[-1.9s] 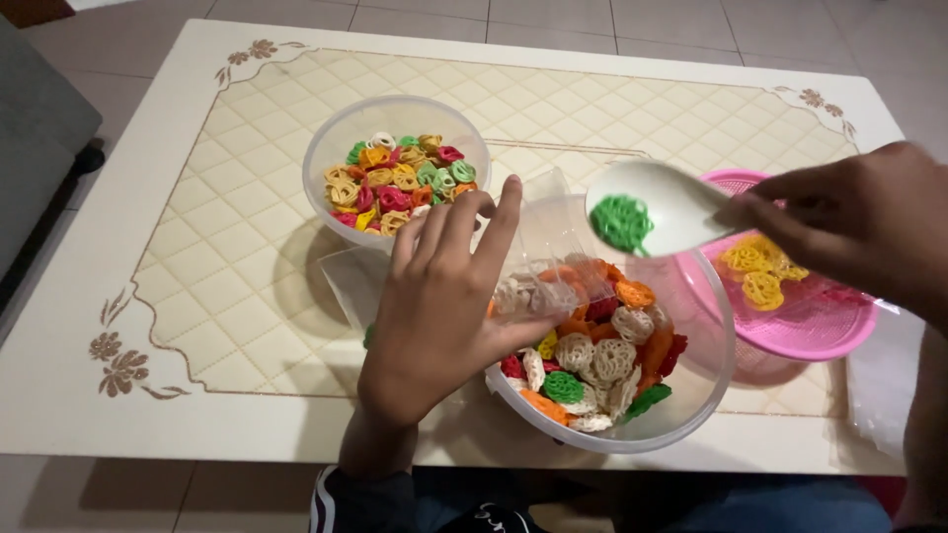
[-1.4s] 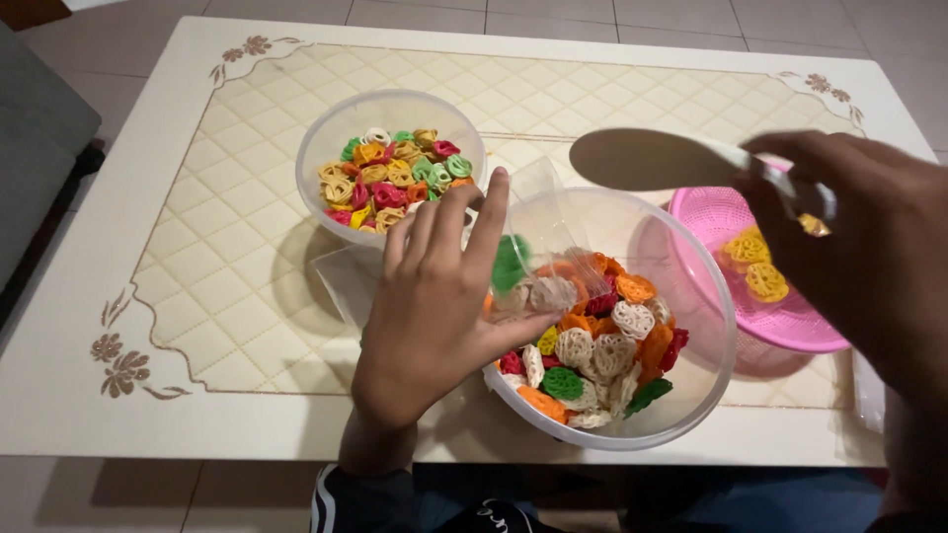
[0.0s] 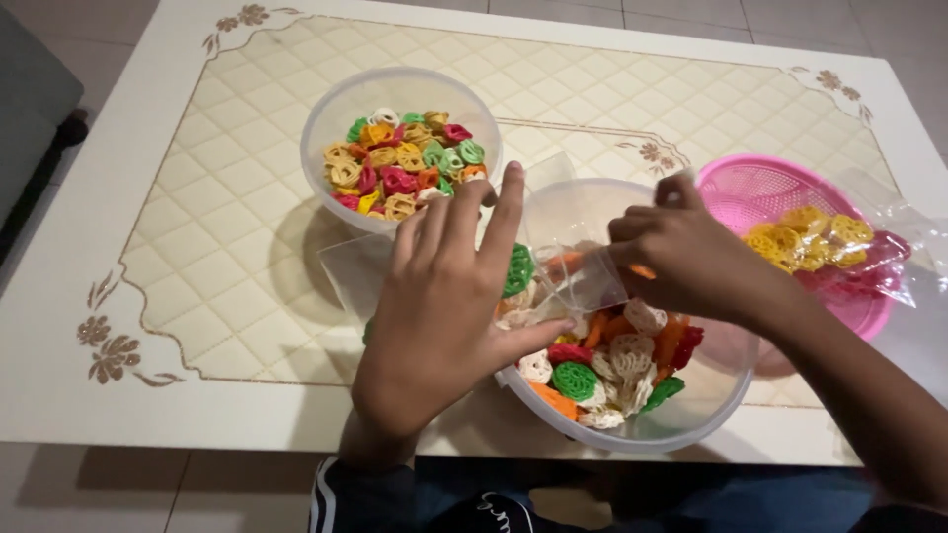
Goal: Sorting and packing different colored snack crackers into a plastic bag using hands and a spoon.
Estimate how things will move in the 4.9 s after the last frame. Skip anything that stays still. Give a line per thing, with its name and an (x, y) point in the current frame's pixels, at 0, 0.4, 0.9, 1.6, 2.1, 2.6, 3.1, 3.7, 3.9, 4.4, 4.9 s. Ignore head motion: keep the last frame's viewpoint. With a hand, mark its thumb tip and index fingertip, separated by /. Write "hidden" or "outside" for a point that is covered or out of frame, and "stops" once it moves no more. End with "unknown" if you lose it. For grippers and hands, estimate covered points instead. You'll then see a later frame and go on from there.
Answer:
white plastic spoon: (625, 274) (598, 316) (604, 301) (581, 323) (616, 331) (664, 184) (694, 331) (674, 353) (681, 333) (641, 362) (604, 356)
green cracker: (573, 381) (573, 381) (573, 381) (552, 360) (574, 363) (623, 213) hidden hidden hidden hidden hidden
green cracker: (662, 392) (662, 392) (662, 392) (662, 392) (662, 392) (662, 392) (662, 392) (610, 364) (605, 363) (595, 399) (581, 399)
left hand: (580, 322)/(518, 170) (570, 326)/(516, 172) (572, 322)/(517, 172) (570, 322)/(517, 171) (560, 321)/(515, 181) (573, 316)/(511, 164) (573, 309)/(510, 164) (568, 316)/(513, 170) stops
right hand: (617, 282)/(612, 277) (640, 280)/(629, 281) (642, 294)/(622, 270) (628, 295)/(631, 305) (656, 305)/(653, 306) (733, 175)/(736, 177) (779, 326)/(734, 310) (775, 332)/(725, 308) (798, 311)/(750, 305) (687, 335)/(688, 339) (655, 327)/(658, 344)

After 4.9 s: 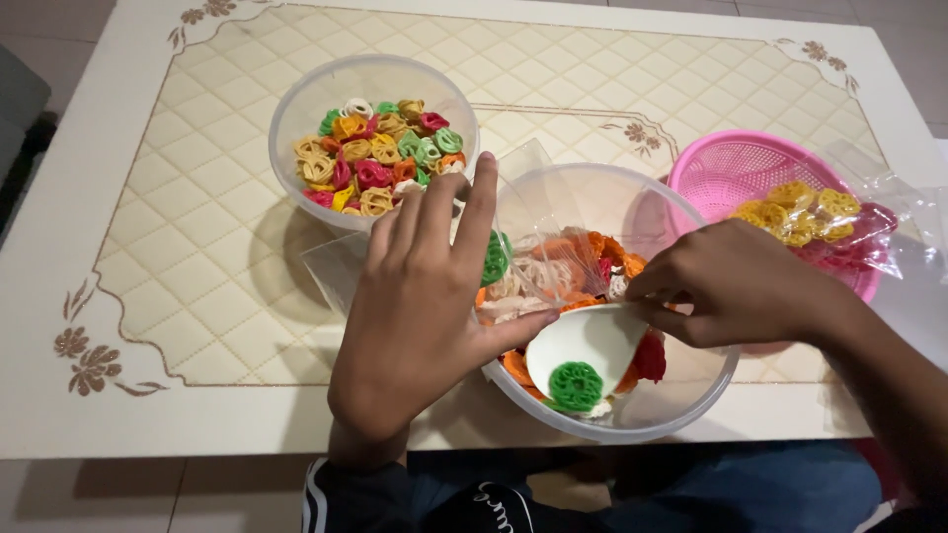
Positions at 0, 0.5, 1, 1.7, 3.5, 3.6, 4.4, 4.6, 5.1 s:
white plastic spoon: (597, 342) (670, 230) (675, 162) (636, 273) stops
clear plastic bag with green crackers: (498, 250) (503, 245) (522, 223) (519, 260) (782, 143) (728, 145) (709, 106) (689, 101) (676, 101)
green cracker: (575, 386) (609, 244) (530, 208) hidden hidden hidden hidden hidden hidden
left hand: (557, 309)/(491, 160) (553, 306)/(502, 159) (576, 295)/(503, 129) (654, 415)/(382, 171) outside/(912, 346) (904, 484)/(824, 302) (667, 280)/(641, 275) (660, 270)/(638, 275) (688, 283)/(656, 291)
right hand: (647, 310)/(651, 326) (733, 225)/(720, 220) (748, 193)/(741, 190) (546, 399)/(543, 374) (707, 230)/(706, 178) (712, 221)/(699, 171) (663, 290)/(656, 209) (653, 285)/(621, 239) (655, 285)/(641, 256)

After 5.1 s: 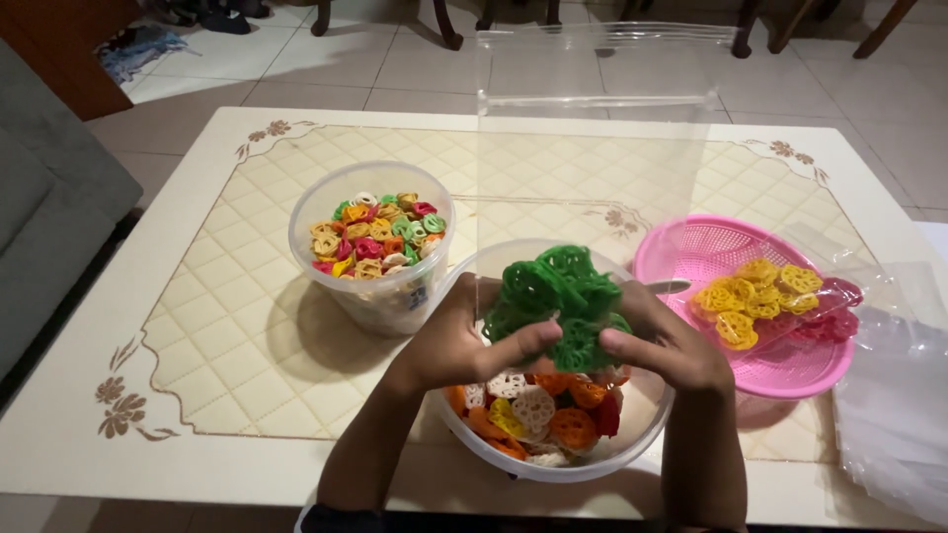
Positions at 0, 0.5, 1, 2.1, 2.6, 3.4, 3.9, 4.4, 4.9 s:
clear plastic bag with green crackers: (581, 200) (551, 187) (557, 205) (626, 218) (628, 223) (584, 205) (595, 211) (587, 217) (573, 225)
left hand: (567, 332)/(553, 341) (557, 320)/(568, 285) (560, 341)/(560, 301) (569, 315)/(562, 285) (574, 334)/(574, 254) (549, 298)/(532, 291) (553, 299)/(550, 301) (548, 310)/(561, 276) (557, 311)/(548, 275)
right hand: (598, 350)/(590, 325) (589, 299)/(580, 290) (585, 322)/(564, 294) (585, 312)/(575, 261) (589, 303)/(583, 241) (559, 332)/(557, 317) (582, 323)/(562, 292) (562, 314)/(533, 293) (557, 334)/(556, 280)

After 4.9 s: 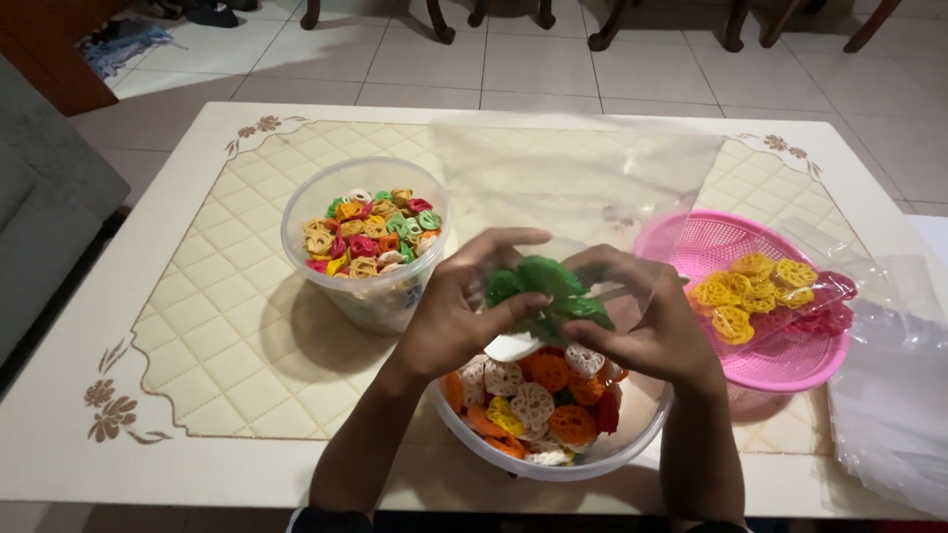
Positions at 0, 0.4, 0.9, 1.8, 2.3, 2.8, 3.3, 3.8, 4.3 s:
clear plastic bag with green crackers: (570, 222) (591, 224) (607, 240) (533, 188) (522, 182) (566, 174) (611, 175) (601, 177) (588, 179)
left hand: (555, 309)/(545, 273) (550, 296)/(540, 247) (569, 317)/(570, 267) (560, 330)/(551, 276) (549, 302)/(539, 261) (562, 317)/(551, 342) (549, 299)/(546, 261) (555, 313)/(559, 261) (549, 303)/(548, 266)
right hand: (555, 332)/(553, 278) (555, 324)/(544, 277) (570, 303)/(554, 299) (589, 278)/(578, 288) (583, 292)/(583, 311) (576, 312)/(578, 294) (581, 316)/(580, 293) (584, 307)/(574, 302) (563, 308)/(579, 322)

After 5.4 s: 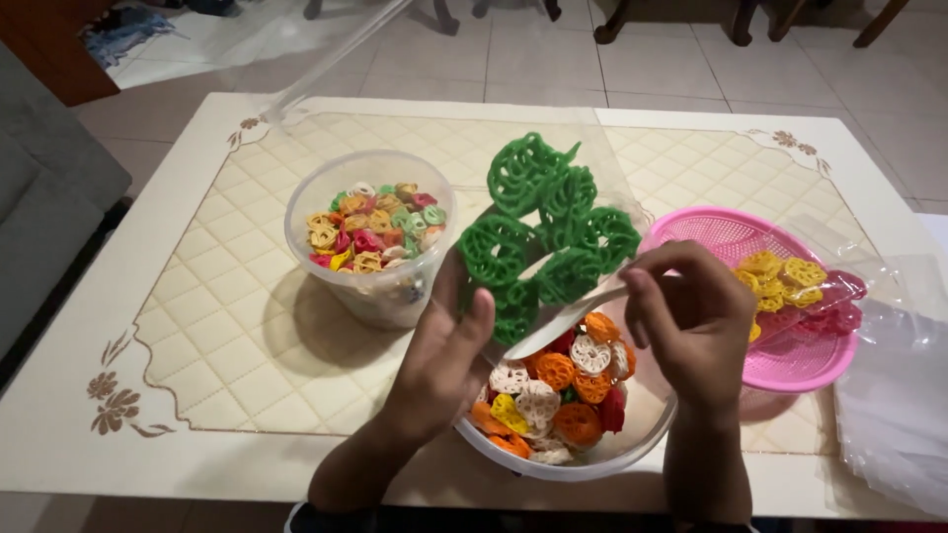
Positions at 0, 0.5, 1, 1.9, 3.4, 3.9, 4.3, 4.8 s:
clear plastic bag with green crackers: (481, 178) (465, 180) (493, 188) (499, 176) (448, 171) (477, 188) (479, 188) (488, 180)
left hand: (487, 296)/(490, 225) (486, 324)/(489, 246) (459, 307)/(496, 238) (489, 283)/(479, 213) (418, 293)/(450, 221) (454, 299)/(448, 222) (449, 292)/(442, 222) (481, 310)/(506, 230)
right hand: (627, 277)/(628, 280) (646, 278)/(638, 279) (654, 294)/(655, 324) (603, 299)/(615, 287) (657, 306)/(660, 316) (603, 313)/(619, 316) (618, 308)/(622, 314) (656, 296)/(647, 303)

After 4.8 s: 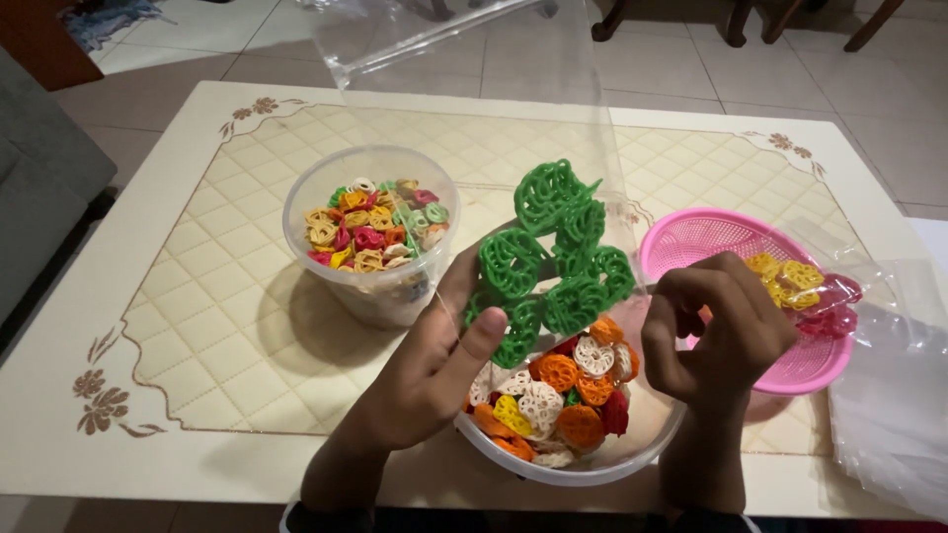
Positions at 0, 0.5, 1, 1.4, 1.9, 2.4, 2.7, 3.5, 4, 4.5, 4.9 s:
clear plastic bag with green crackers: (511, 178) (467, 157) (466, 166) (491, 165) (478, 159) (481, 171) (491, 160) (502, 163) (501, 164) (498, 168) (499, 177)
left hand: (504, 311)/(526, 229) (518, 329)/(513, 229) (541, 331)/(529, 239) (532, 313)/(530, 230) (541, 309)/(523, 216) (554, 324)/(539, 233) (553, 321)/(547, 235) (587, 350)/(557, 250) (588, 347)/(552, 270) (586, 338)/(534, 206) (585, 343)/(576, 263)
right hand: (670, 297)/(661, 304) (631, 285)/(623, 287) (649, 271)/(647, 269) (650, 275)/(649, 279) (582, 322)/(586, 316) (593, 316)/(602, 312) (596, 319)/(605, 318) (609, 317)/(601, 304) (620, 308)/(606, 305) (594, 316)/(588, 303) (582, 322)/(580, 301)

